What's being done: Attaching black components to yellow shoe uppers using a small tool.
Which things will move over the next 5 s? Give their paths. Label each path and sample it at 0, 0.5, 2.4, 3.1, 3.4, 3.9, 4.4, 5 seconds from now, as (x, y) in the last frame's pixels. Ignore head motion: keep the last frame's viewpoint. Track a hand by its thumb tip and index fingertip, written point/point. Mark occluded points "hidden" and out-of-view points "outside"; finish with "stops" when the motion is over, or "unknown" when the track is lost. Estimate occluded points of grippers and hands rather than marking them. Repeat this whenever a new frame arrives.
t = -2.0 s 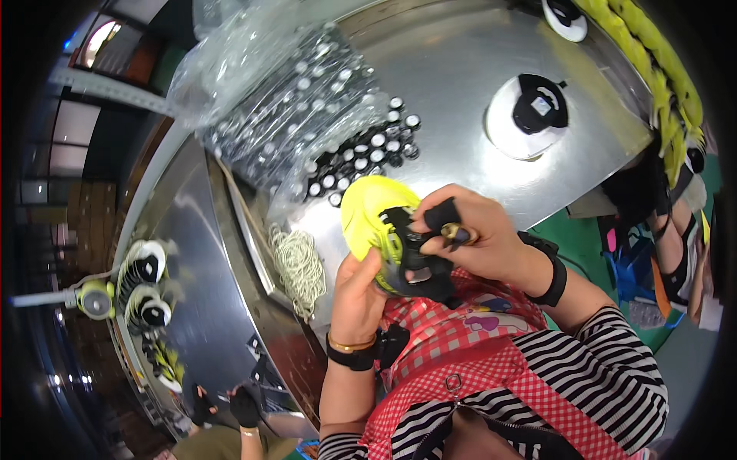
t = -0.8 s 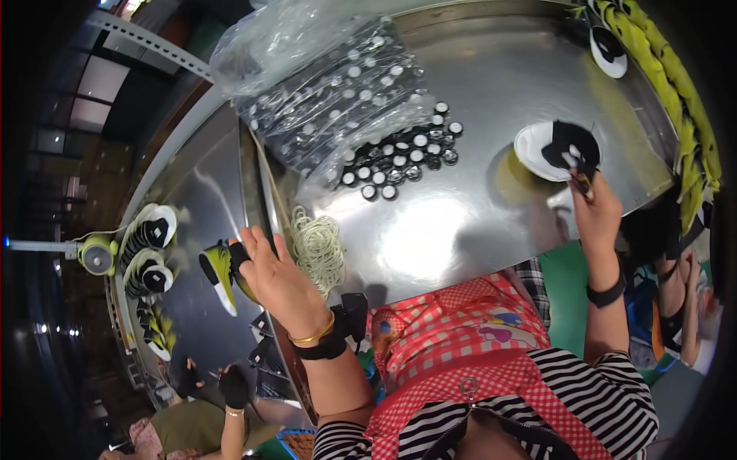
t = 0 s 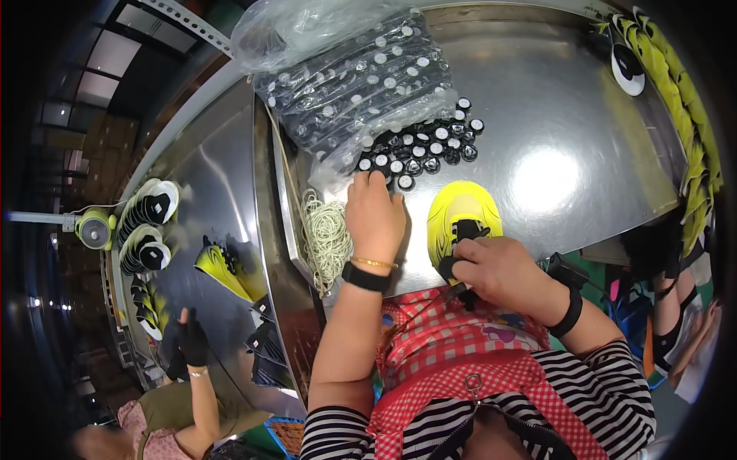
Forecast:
yellow and black shoe upper: (463, 230) (462, 230) (467, 231) (478, 225) (470, 235) (477, 233) (469, 237) (467, 235)
small black and gold hand tool: (530, 241) (499, 262) (479, 251) (515, 227) (481, 281) (530, 225) (499, 249) (509, 243)
round black lacing dial: hidden (393, 185) (445, 209) (443, 226) (451, 247) (457, 217) (459, 220) (475, 231)
left hand: (394, 196)/(381, 185) (402, 186)/(391, 187) (438, 210)/(441, 188) (446, 236)/(431, 217) (460, 250)/(450, 221) (457, 220)/(448, 197) (455, 223)/(451, 195) (469, 235)/(459, 203)
right hand: (470, 279)/(465, 272) (462, 265)/(466, 251) (470, 248)/(483, 239) (487, 226)/(500, 221) (491, 275)/(493, 270) (502, 217)/(507, 211) (489, 235)/(497, 232) (475, 239)/(492, 234)

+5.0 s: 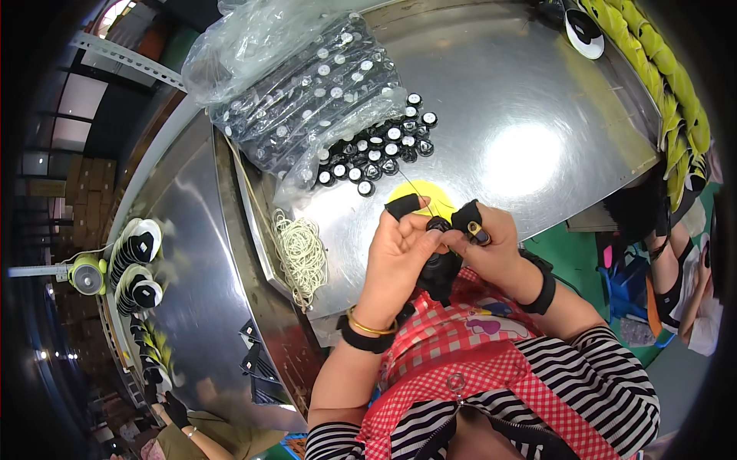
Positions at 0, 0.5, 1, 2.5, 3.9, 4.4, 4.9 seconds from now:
yellow and black shoe upper: (428, 232) (421, 231) (434, 225) (429, 222) (392, 225) (399, 229) (395, 232)
small black and gold hand tool: (477, 232) (467, 213) (488, 183) (457, 208) (497, 185) (519, 162) (475, 198)
left hand: (432, 232)/(419, 201) (440, 243)/(425, 226) (445, 210)/(436, 201) (438, 212)/(435, 206) (451, 206)/(448, 208) (436, 193)/(430, 196) (425, 202)/(428, 205)
right hand: (441, 234)/(458, 226) (441, 223)/(450, 214) (447, 188)/(452, 188) (463, 214)/(475, 202) (463, 197)/(459, 185) (494, 157)/(493, 144) (448, 208)/(444, 204)

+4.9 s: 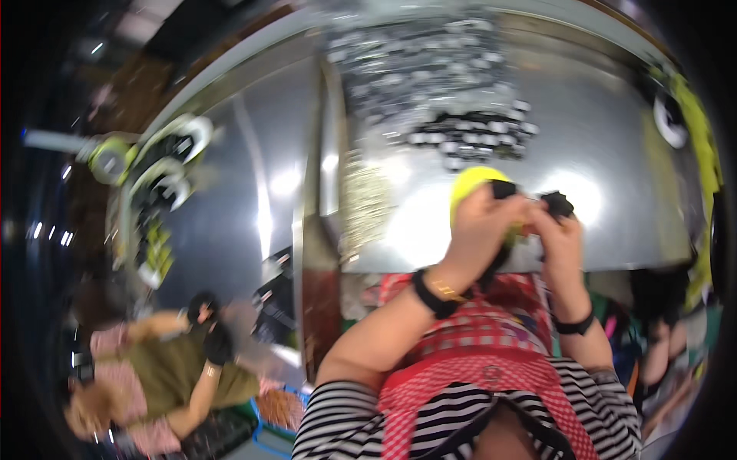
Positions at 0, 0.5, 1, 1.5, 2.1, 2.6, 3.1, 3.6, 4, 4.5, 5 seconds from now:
yellow and black shoe upper: (481, 213) (503, 218) (505, 219) (483, 218) (509, 227) (499, 214) (497, 215) (497, 217) (497, 216) (495, 216) (485, 222)
small black and gold hand tool: (557, 214) (532, 216) (531, 227) (561, 206) (564, 209) (539, 206) (557, 216) (530, 229) (531, 231) (549, 224) (520, 228)
left hand: (519, 197)/(519, 202) (521, 210)/(520, 205) (517, 205)/(516, 204) (527, 219)/(515, 226) (516, 176)/(530, 185) (535, 211)/(543, 232) (520, 218)/(522, 249) (518, 228)/(515, 257) (518, 232)/(516, 257) (522, 222)/(519, 250) (476, 256)/(482, 232)
right hand: (532, 212)/(528, 207) (537, 226)/(544, 215) (541, 228)/(545, 218) (567, 211)/(570, 199) (547, 201)/(554, 187) (528, 209)/(537, 189) (536, 218)/(539, 203) (546, 215)/(532, 222) (548, 218)/(530, 221) (551, 220)/(534, 219) (502, 229)/(498, 226)

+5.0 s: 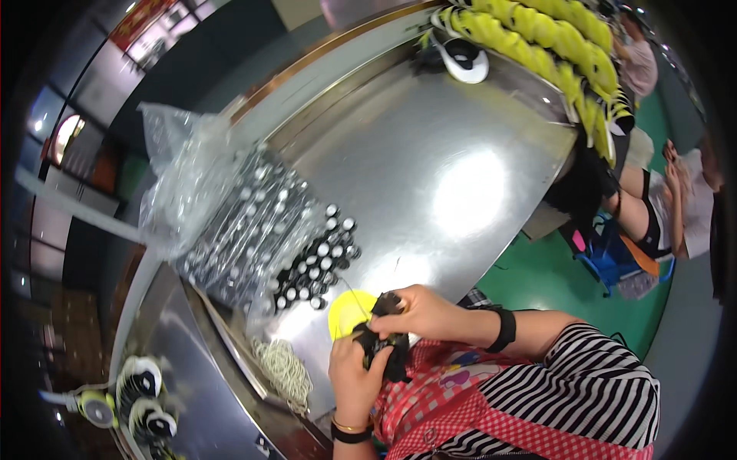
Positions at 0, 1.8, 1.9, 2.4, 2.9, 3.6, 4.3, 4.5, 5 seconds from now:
yellow and black shoe upper: (364, 328) (390, 294) (386, 299) (358, 312) (362, 322) (333, 318) (236, 456) (236, 456) hidden
small black and gold hand tool: (391, 310) (437, 276) (424, 266) (397, 253) (379, 316) (376, 302) (428, 225) (408, 193) (452, 72)
left hand: (381, 352)/(371, 334) (372, 324)/(354, 315) (365, 335)/(340, 328) (323, 356)/(334, 334) (326, 359)/(336, 338) (305, 353)/(314, 332) (377, 319)/(346, 295) (375, 338)/(344, 319) (395, 357)/(347, 329)
right hand: (376, 326)/(375, 323) (413, 290)/(402, 273) (409, 279)/(399, 261) (378, 271)/(373, 254) (366, 340)/(354, 329) (364, 305)/(348, 294) (415, 235)/(405, 219) (404, 203)/(405, 191) (450, 77)/(460, 70)

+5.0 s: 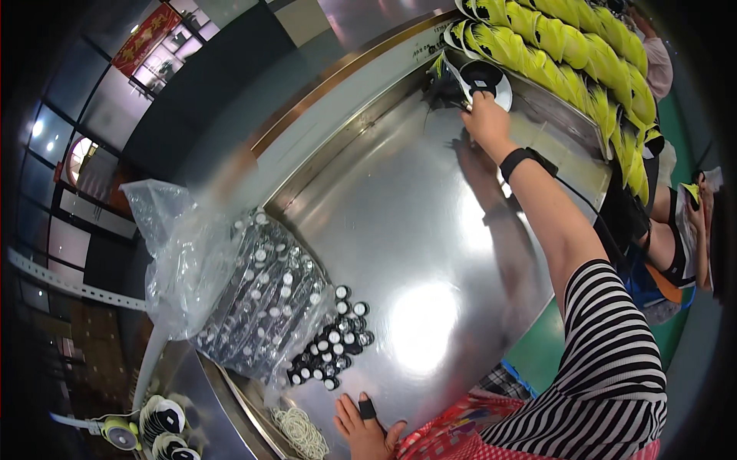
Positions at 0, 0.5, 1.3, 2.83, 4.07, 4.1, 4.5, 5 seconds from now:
yellow and black shoe upper: (485, 85) (472, 82) (441, 295) outside outside outside outside outside
yellow and black shoe upper: (446, 83) (443, 84) (401, 262) stops
small black and gold hand tool: (466, 107) (462, 162) (438, 291) (422, 438) (400, 432) (401, 433) (398, 433) (416, 404)
left hand: (407, 424)/(361, 398) (412, 426)/(364, 400) (409, 406)/(364, 381) (389, 418)/(392, 403) (341, 433)/(338, 417) (341, 434)/(338, 417) (352, 435)/(354, 419) (369, 429)/(371, 419)
right hand: (464, 113)/(476, 103) (457, 95)/(456, 93) (446, 292)/(448, 285) (429, 424)/(422, 429) (386, 436)/(393, 429) (385, 437)/(392, 430) (388, 435)/(396, 432) (398, 410)/(396, 400)

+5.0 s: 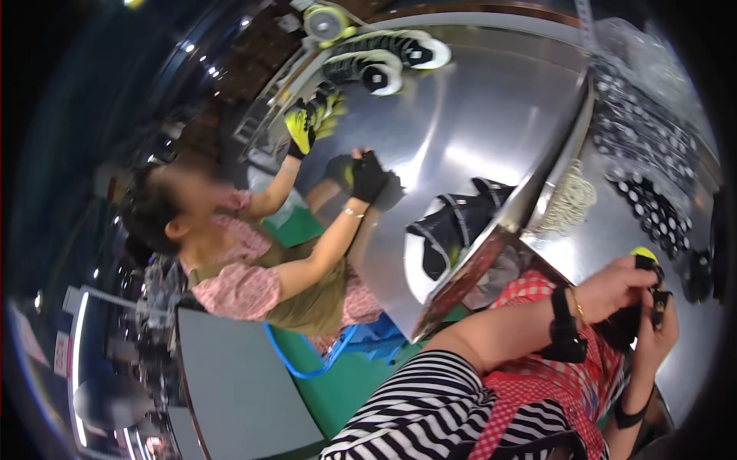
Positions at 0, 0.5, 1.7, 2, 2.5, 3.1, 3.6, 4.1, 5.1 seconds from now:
yellow and black shoe upper: (636, 293) (633, 286) (634, 284) (630, 274) (650, 280) (651, 280) (652, 285) hidden hidden
small black and gold hand tool: (658, 310) (659, 307) (662, 306) (650, 305) (647, 311) (647, 314) (637, 287) (691, 312) hidden
round black lacing dial: hidden hidden hidden hidden (640, 261) (646, 275) (634, 266) hidden hidden
left hand: (652, 274)/(656, 272) (648, 270)/(652, 268) (650, 279)/(650, 273) (630, 267)/(637, 276) (635, 260)/(641, 256) (644, 272)/(649, 264) (632, 271)/(637, 251) (640, 309)/(647, 276) outside
right hand: (649, 296)/(654, 291) (648, 295)/(649, 290) (648, 298)/(650, 290) (635, 287)/(637, 291) (635, 294)/(642, 300) (637, 297)/(642, 305) (627, 291)/(640, 300) (691, 300)/(686, 294) (668, 307)/(668, 302)

